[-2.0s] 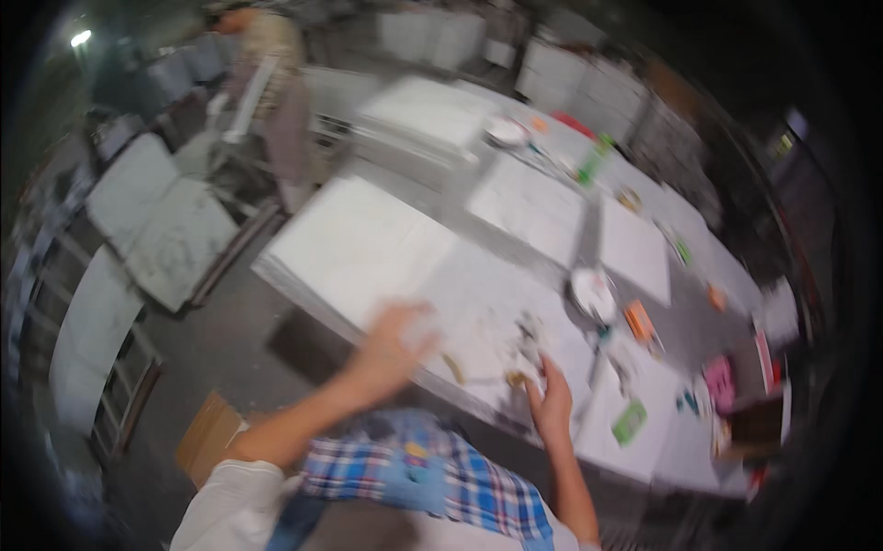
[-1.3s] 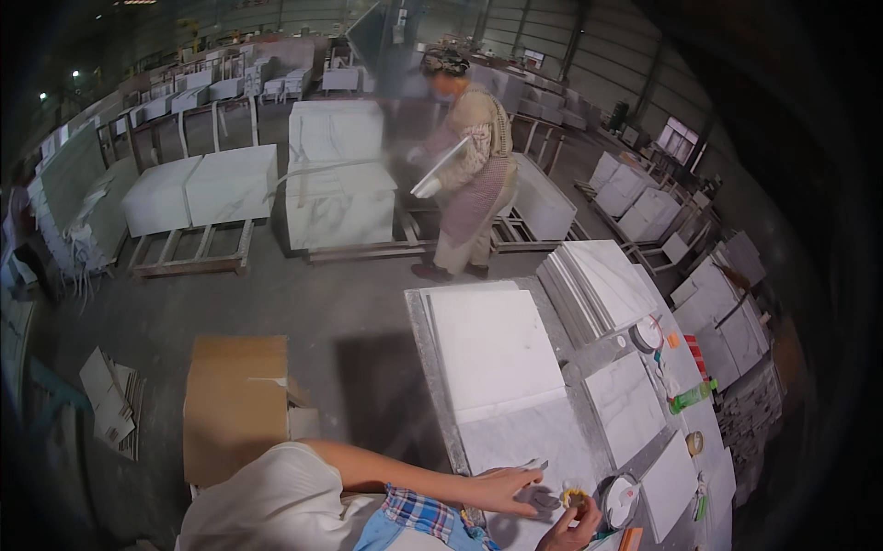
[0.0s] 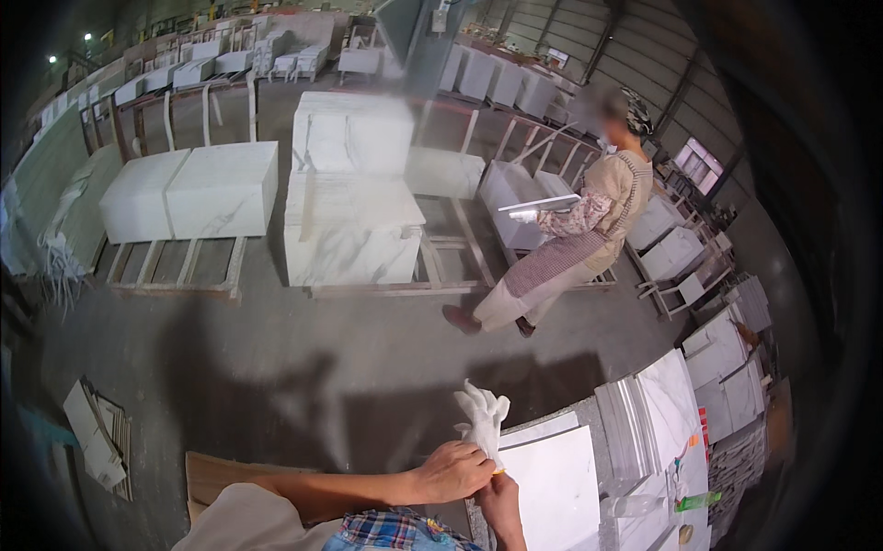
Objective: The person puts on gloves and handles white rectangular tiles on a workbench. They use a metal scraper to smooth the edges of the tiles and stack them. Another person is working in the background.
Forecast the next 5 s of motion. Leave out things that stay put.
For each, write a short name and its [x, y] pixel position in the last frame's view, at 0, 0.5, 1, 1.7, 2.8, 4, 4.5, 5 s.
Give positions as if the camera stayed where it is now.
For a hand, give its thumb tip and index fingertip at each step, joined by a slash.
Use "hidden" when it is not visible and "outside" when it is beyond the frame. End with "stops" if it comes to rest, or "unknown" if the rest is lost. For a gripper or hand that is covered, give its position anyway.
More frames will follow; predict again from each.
left hand: [488, 475]/[480, 473] [497, 497]/[492, 495] [549, 534]/[552, 531] [558, 527]/[574, 511] [566, 536]/[568, 532] [561, 524]/[570, 514] [539, 535]/[531, 524] [537, 546]/[527, 537]
right hand: [478, 473]/[475, 479] [520, 481]/[518, 464] [524, 502]/[526, 490] [564, 518]/[565, 504] [589, 503]/[571, 489] [611, 506]/[595, 486] [597, 501]/[587, 488] [613, 505]/[597, 482]

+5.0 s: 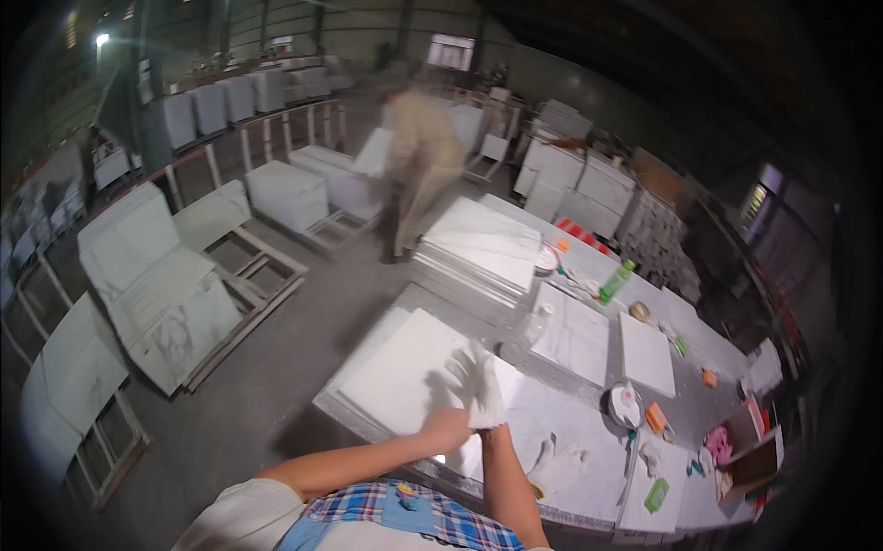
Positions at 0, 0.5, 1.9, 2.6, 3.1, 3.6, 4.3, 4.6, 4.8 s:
left hand: [472, 430]/[460, 429] [476, 448]/[466, 452] [465, 483]/[455, 478] unknown
right hand: [490, 349]/[468, 343] [484, 363]/[457, 358] [447, 403]/[460, 383] [535, 481]/[549, 467] [540, 500]/[558, 487] [529, 488]/[538, 484] [558, 445]/[559, 436] [500, 465]/[495, 454] [496, 450]/[491, 445]

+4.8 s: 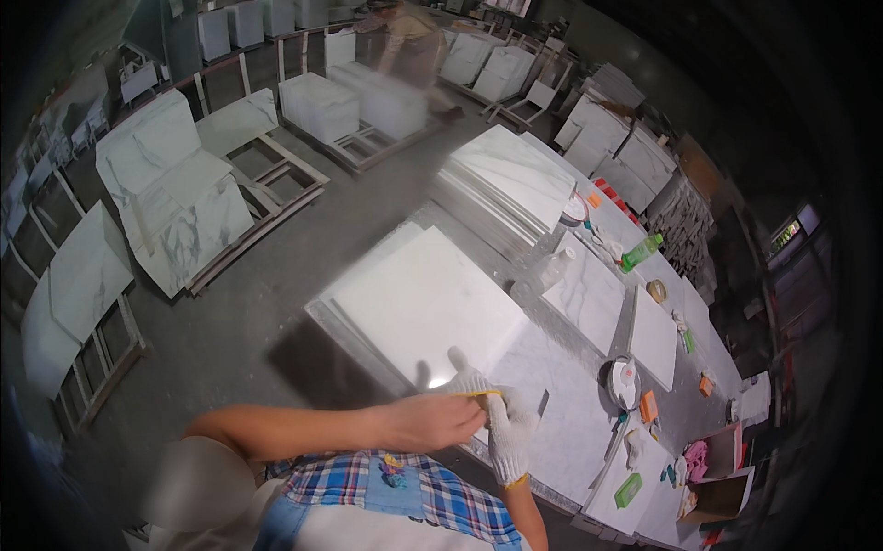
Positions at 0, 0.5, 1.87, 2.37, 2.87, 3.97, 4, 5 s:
left hand: [460, 437]/[478, 419] [413, 438]/[420, 429] [443, 349]/[470, 352] [473, 288]/[490, 272] [498, 307]/[524, 311] [533, 335]/[543, 334] [531, 337]/[541, 335] [483, 360]/[476, 328]
right hand: [488, 399]/[483, 392] [435, 381]/[434, 367] [396, 394]/[401, 376] [379, 356]/[382, 326] [369, 381]/[377, 363] [402, 411]/[414, 406] [403, 414]/[414, 409] [444, 365]/[452, 347]

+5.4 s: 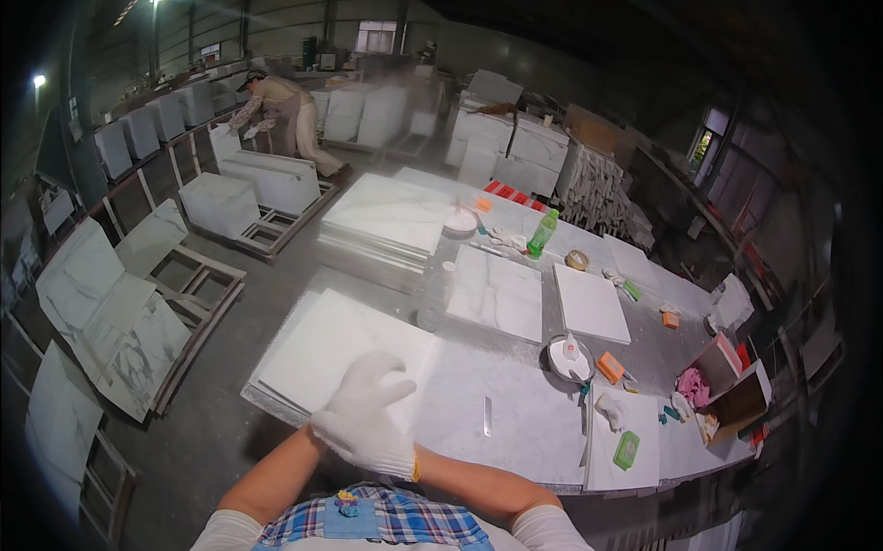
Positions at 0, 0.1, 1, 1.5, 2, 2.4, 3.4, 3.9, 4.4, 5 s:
white square tile: [345, 358] [345, 358] [345, 358] [345, 358] [358, 368] [357, 370] [307, 361] [331, 356] [357, 356] [332, 356]
left hand: [398, 400]/[405, 372] [400, 404]/[409, 380] [341, 490]/[337, 491] [254, 398]/[248, 388] [302, 351]/[295, 350] [305, 348]/[294, 348] [254, 343]/[242, 355] [310, 311]/[318, 326] [359, 324]/[365, 345] [319, 303]/[328, 324]
right hand: [325, 435]/[322, 426] [323, 440]/[320, 430] [383, 428]/[378, 419] [433, 405]/[442, 395] [413, 417]/[428, 431] [412, 395]/[424, 415] [344, 389]/[357, 406] [356, 381]/[368, 390] [361, 369]/[370, 380] [356, 371]/[361, 380]

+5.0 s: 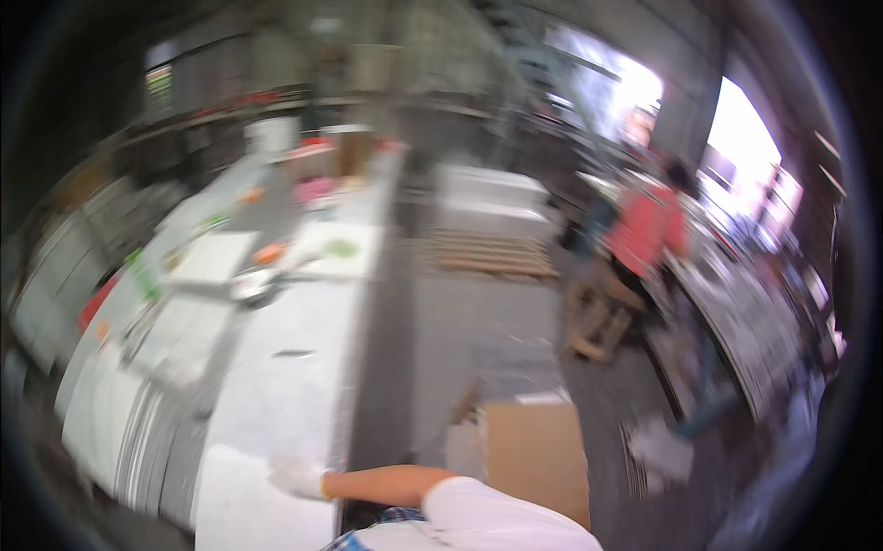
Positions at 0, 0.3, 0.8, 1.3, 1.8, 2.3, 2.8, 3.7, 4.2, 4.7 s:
white square tile: [262, 507] [268, 500] [249, 489] [271, 499] [267, 509] [240, 475] [251, 475] [232, 498] [235, 499] [241, 495]
white square tile: hidden hidden hidden hidden hidden [197, 471] [214, 480] [184, 494] [186, 487] [181, 497]
left hand: [209, 518]/[229, 510] [231, 533]/[245, 534] [224, 520]/[242, 525] [228, 528]/[249, 537] [219, 545]/[233, 545] [193, 534]/[187, 529] [214, 534]/[205, 531] outside/[164, 547] outside/[167, 542] [162, 548]/[159, 530]
right hand: [271, 479]/[280, 476] [295, 454]/[296, 441] [285, 456]/[277, 438] [293, 438]/[288, 419] [261, 437]/[270, 442] [294, 387]/[288, 383] [304, 392]/[295, 384] [295, 394]/[268, 383] [253, 378]/[237, 381] [247, 389]/[238, 392]

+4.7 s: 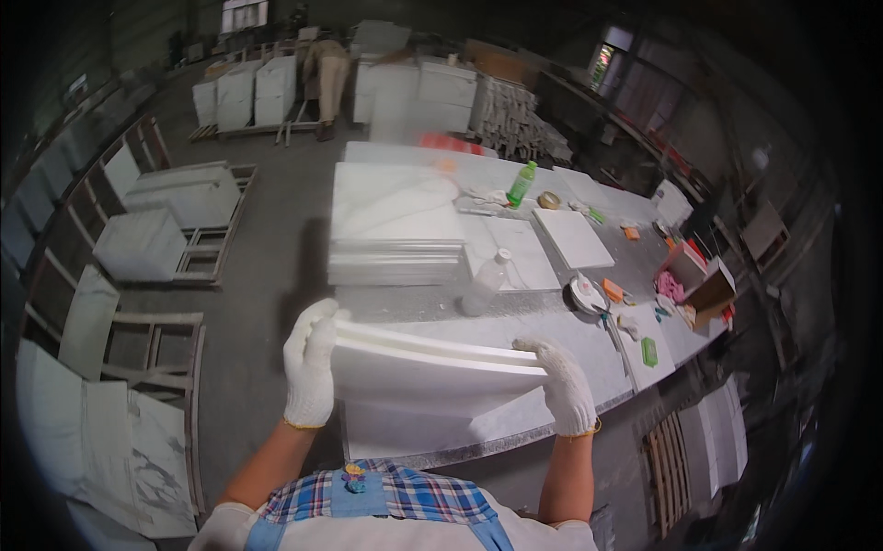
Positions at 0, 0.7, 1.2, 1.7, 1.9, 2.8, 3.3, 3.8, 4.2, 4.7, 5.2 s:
white square tile: [435, 386] [432, 388] [427, 393] [427, 397] [421, 396] [433, 390] [427, 377] [421, 345] [387, 345] [371, 364] [375, 367]
white square tile: [439, 351] [435, 340] [428, 343] [432, 353] [430, 348] [432, 338] [567, 322] [616, 434] [600, 462] [590, 457] [572, 429]
left hand: [323, 318]/[334, 306] [331, 334]/[321, 304] [300, 336]/[310, 314] [322, 348]/[326, 337] [329, 346]/[333, 333] [316, 353]/[333, 360] [328, 354]/[331, 348] [332, 312]/[339, 323] [317, 301]/[328, 317] [308, 322]/[319, 332] [311, 329]/[320, 338]
right hand: [537, 354]/[523, 343] [538, 347]/[531, 341] [503, 355]/[498, 342] [525, 366]/[514, 344] [517, 364]/[505, 340] [466, 342]/[473, 336] [603, 332]/[608, 319] [645, 436]/[653, 432] [626, 474]/[632, 474] [613, 474]/[621, 471] [595, 429]/[599, 433]

